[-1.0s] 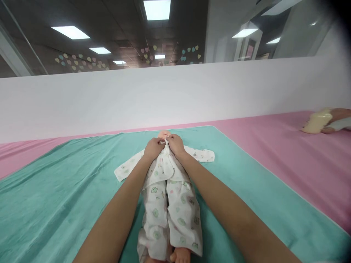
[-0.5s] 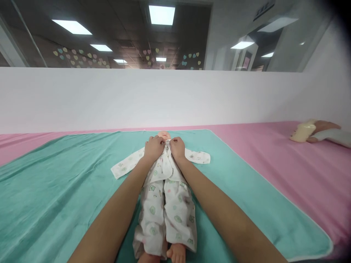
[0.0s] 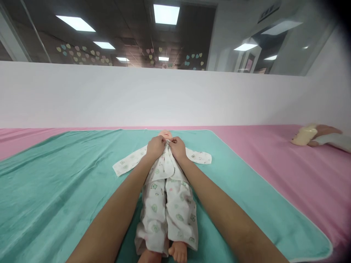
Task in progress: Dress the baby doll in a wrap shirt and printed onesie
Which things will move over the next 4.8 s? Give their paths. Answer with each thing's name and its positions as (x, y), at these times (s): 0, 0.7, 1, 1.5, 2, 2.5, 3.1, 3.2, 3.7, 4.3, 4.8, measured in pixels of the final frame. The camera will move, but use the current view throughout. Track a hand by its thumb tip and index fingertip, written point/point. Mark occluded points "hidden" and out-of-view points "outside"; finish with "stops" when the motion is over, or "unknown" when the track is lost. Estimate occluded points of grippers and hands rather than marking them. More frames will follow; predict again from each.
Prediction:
left hand: (164, 142)/(165, 143) (166, 141)/(165, 141) (165, 138)/(165, 142) (164, 143)/(164, 142) (164, 142)/(165, 140) (165, 143)/(166, 141) (165, 142)/(164, 139) (165, 142)/(164, 139) (163, 141)/(166, 139) (161, 142)/(164, 143) (157, 148)/(161, 149)
right hand: (170, 143)/(170, 142) (169, 142)/(168, 141) (167, 142)/(165, 146) (165, 143)/(166, 149) (169, 143)/(167, 141) (167, 144)/(166, 141) (167, 144)/(165, 141) (167, 144)/(165, 141) (171, 145)/(169, 140) (168, 144)/(169, 143) (163, 152)/(169, 152)

